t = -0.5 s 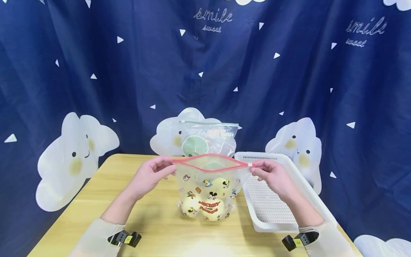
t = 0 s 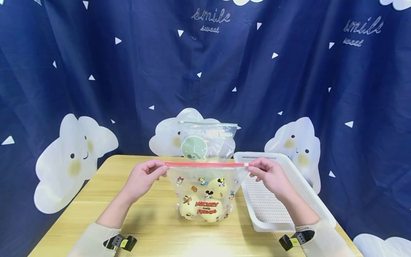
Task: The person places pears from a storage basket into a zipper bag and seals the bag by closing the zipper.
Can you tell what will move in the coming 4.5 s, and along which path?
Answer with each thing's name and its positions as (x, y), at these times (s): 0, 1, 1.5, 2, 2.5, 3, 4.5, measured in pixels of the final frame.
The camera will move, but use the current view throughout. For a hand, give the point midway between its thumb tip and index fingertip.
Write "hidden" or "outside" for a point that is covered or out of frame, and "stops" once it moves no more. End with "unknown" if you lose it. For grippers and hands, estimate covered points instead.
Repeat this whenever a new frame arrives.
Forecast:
left hand: (165, 169) (239, 165) (242, 165) (233, 168) (206, 168) (188, 167) unknown

